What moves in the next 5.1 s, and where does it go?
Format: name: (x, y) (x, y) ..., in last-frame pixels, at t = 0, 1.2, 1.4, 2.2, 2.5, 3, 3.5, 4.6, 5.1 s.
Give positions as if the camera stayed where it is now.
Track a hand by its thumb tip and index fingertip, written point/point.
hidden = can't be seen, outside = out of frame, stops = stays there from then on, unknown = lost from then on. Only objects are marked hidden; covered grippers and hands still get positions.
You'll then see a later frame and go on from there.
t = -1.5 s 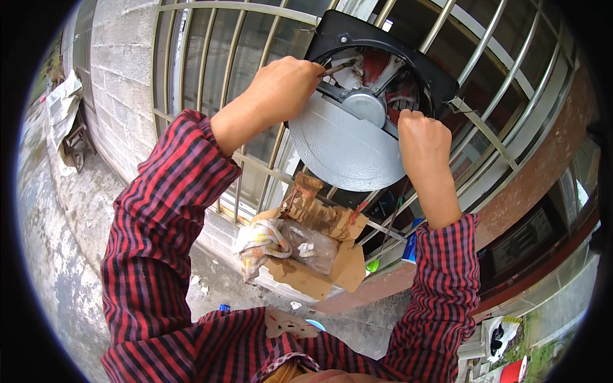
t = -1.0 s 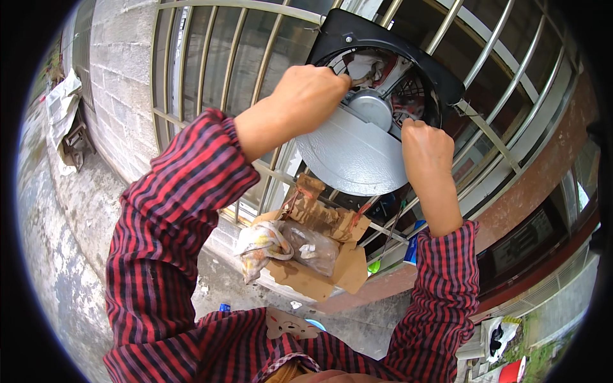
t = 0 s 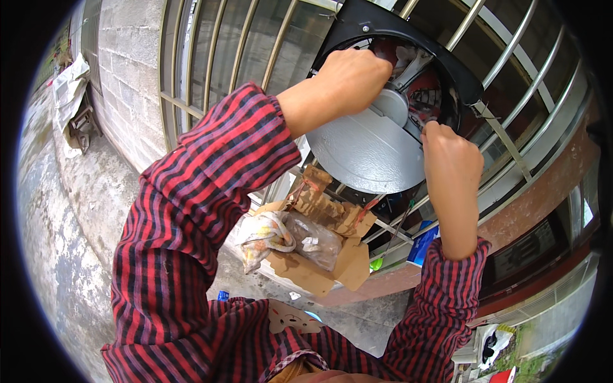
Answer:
brown wooden stick: hidden hidden hidden (402, 71) hidden hidden hidden (360, 60) (379, 75)
screwdriver with red and purple handle: hidden (449, 201) (444, 201) (423, 199) (428, 205) (425, 213) (426, 222) (437, 238) (425, 233)
soiled crumpled tissue: (404, 59) (387, 59) (393, 49) hidden hidden (366, 60) (388, 60) (355, 58) (355, 61)
left hand: (376, 77)/(375, 72) (361, 63)/(363, 51) (379, 76)/(383, 69) (373, 77)/(389, 66) (368, 78)/(381, 68) (342, 76)/(356, 64) (372, 77)/(385, 62) (369, 68)/(373, 68) (375, 88)/(383, 84)
right hand: (434, 139)/(435, 137) (454, 218)/(462, 217) (449, 218)/(458, 217) (433, 219)/(439, 213) (434, 224)/(441, 217) (435, 233)/(441, 228) (433, 240)/(439, 233) (442, 256)/(448, 252) (432, 251)/(437, 244)

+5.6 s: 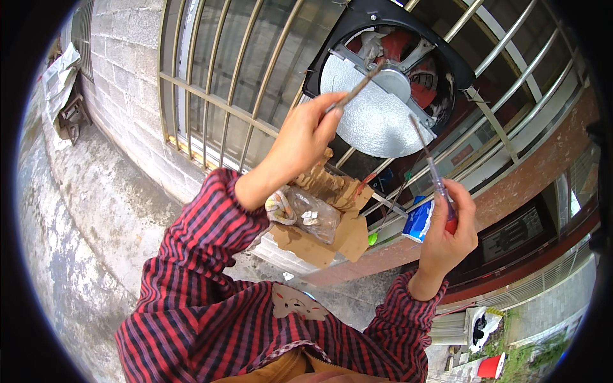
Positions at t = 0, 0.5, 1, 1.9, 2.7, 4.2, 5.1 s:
brown wooden stick: (352, 93) (234, 92) (208, 112) (210, 120) (355, 157) (247, 126) (232, 110)
screwdriver with red and purple handle: (436, 174) (246, 164) (217, 170) (221, 192) (313, 260) (259, 220) (232, 208)
soiled crumpled tissue: (370, 45) (370, 45) (365, 51) (375, 46) (389, 181) (422, 48) (343, 46)
left hand: (340, 109)/(347, 95) (226, 137)/(253, 139) (202, 152)/(219, 152) (210, 164)/(218, 181) (325, 239)/(353, 210) (250, 183)/(273, 187) (230, 168)/(238, 189)
right hand: (443, 194)/(449, 184) (372, 82)/(379, 62) (379, 47)/(379, 43) (390, 39)/(388, 37) (412, 186)/(414, 175) (440, 68)/(437, 56) (343, 55)/(345, 50)

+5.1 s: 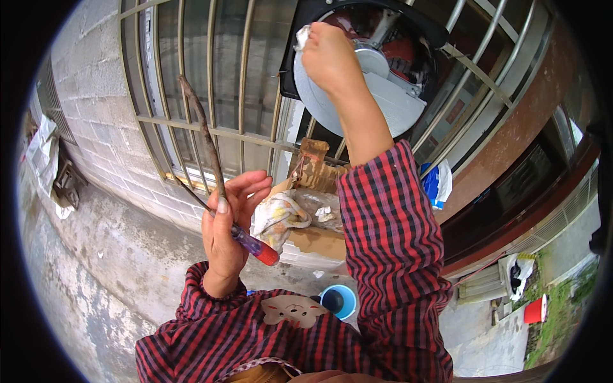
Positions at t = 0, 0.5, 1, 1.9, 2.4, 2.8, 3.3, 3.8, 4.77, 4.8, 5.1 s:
brown wooden stick: (208, 139) (187, 147) (209, 142) (226, 133) (241, 132) (225, 138) (224, 137) (230, 138) (234, 140) (233, 139) (222, 140)
screwdriver with red and purple handle: (238, 235) (221, 238) (235, 236) (248, 232) (256, 232) (246, 232) (244, 235) (246, 236) (248, 238) (248, 237) (241, 238)
soiled crumpled tissue: (303, 37) (355, 10) (348, 10) (333, 8) (294, 37) hidden hidden hidden hidden hidden hidden
left hand: (223, 197)/(238, 214) (202, 202)/(221, 213) (221, 198)/(234, 216) (237, 191)/(252, 203) (246, 194)/(271, 185) (233, 195)/(247, 210) (234, 198)/(246, 215) (238, 199)/(248, 217) (238, 203)/(264, 207) (238, 203)/(264, 207) (230, 203)/(257, 207)
right hand: (305, 46)/(306, 41) (364, 13)/(360, 6) (293, 45)/(299, 40) outside (301, 29)/(304, 24) (335, 9)/(338, 6) (335, 13)/(335, 11) (335, 13)/(340, 11) (331, 5)/(322, 6) (326, 8)/(316, 10) (323, 17)/(321, 20)

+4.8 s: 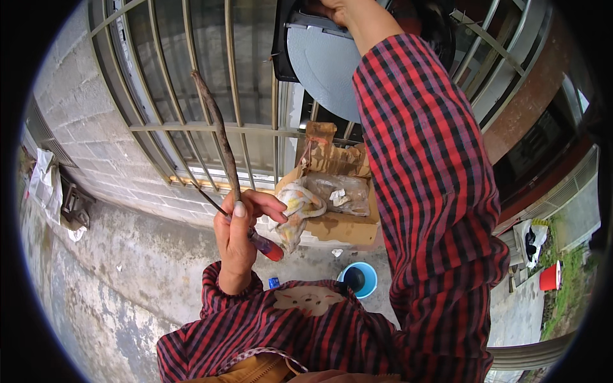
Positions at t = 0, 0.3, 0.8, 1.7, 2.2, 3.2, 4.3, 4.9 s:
brown wooden stick: (223, 137) (212, 140) (229, 138) (306, 146) (343, 162) (266, 168) (263, 162) (259, 164)
screwdriver with red and purple handle: (254, 237) (246, 239) (259, 244) (332, 239) (340, 251) (286, 232) (282, 225) (279, 224)
soiled crumpled tissue: hidden hidden (316, 4) (361, 181) (361, 194) (421, 34) (422, 10) (429, 62)
left hand: (238, 203)/(267, 203) (230, 205)/(259, 203) (244, 208)/(270, 211) (324, 204)/(344, 192) (345, 228)/(351, 200) (278, 209)/(296, 200) (273, 199)/(292, 199) (269, 200)/(288, 199)
right hand: outside outside outside (378, 172)/(374, 163) (361, 205)/(360, 188) (440, 39)/(421, 28) (439, 10)/(421, 2) (445, 68)/(434, 57)

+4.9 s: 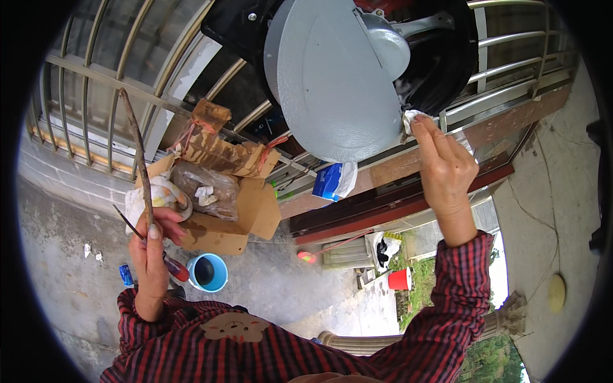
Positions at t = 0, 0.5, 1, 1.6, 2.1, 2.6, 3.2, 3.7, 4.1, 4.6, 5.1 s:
brown wooden stick: (141, 158) (132, 158) (124, 162) (171, 182) (151, 219) (199, 209) (275, 216) (344, 234) (360, 195) hidden hidden
screwdriver with red and purple handle: (166, 259) (161, 260) (155, 266) (216, 281) (192, 290) (208, 295) (261, 261) (320, 249) (333, 194) hidden hidden
soiled crumpled tissue: (413, 121) (407, 117) (407, 116) (327, 202) (279, 257) hidden hidden hidden hidden hidden hidden
clean white tissue: hidden hidden hidden (345, 175) (345, 175) (345, 175) (345, 175) (348, 165) (341, 175) (355, 172) (402, 184)
left hand: (152, 223)/(174, 218) (146, 222)/(167, 218) (139, 229)/(160, 225) (215, 264)/(209, 270) (186, 273)/(180, 272) (207, 271)/(209, 266) (273, 270)/(270, 254) (343, 186)/(353, 185) (343, 172)/(342, 170) (360, 160)/(362, 158) (402, 175)/(404, 173)
right hand: (424, 135)/(424, 122) (424, 130)/(424, 121) (432, 139)/(425, 129) (334, 212)/(331, 199) (287, 266)/(284, 261) (220, 289)/(215, 257) (250, 269)/(253, 258) (317, 246)/(311, 244) (339, 189)/(333, 181) (336, 183)/(329, 172) (335, 182)/(330, 172)

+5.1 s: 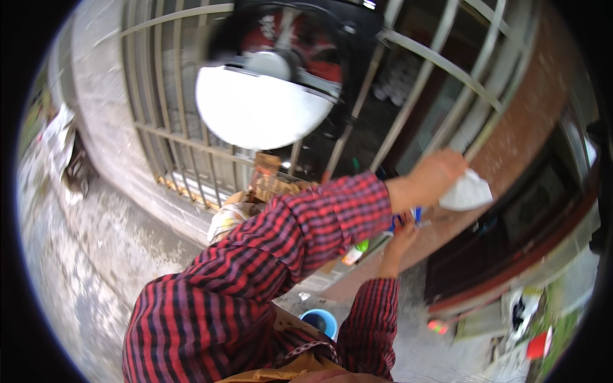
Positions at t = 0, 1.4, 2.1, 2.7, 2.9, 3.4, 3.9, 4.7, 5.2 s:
brown wooden stick: hidden (301, 232) (296, 229) (327, 173) (325, 136) (334, 86) (337, 72) (326, 51) (335, 58)
screwdriver with red and purple handle: hidden (315, 289) (297, 277) (323, 239) (318, 202) (332, 123) (345, 108) (337, 87) (334, 94)
clean white tissue: (466, 191) (245, 172) (266, 180) (321, 98) (334, 67) (348, 54) (322, 47) (310, 40) (316, 40)
red fan blades: (285, 46) (285, 46) (285, 46) (285, 46) (285, 46) (285, 46) (278, 31) (309, 43) (310, 47)
left hand: (456, 178)/(457, 173) (197, 156)/(221, 143) (253, 161)/(269, 156) (309, 87)/(321, 78) (321, 56)/(327, 47) (345, 67)/(343, 52) (287, 47)/(295, 41) (296, 32)/(308, 27) (297, 33)/(309, 28)
right hand: (413, 218)/(410, 209) (301, 289)/(306, 287) (281, 275)/(282, 271) (318, 231)/(329, 207) (323, 194)/(331, 157) (336, 141)/(339, 101) (338, 121)/(349, 92) (340, 101)/(338, 63) (346, 113)/(342, 70)

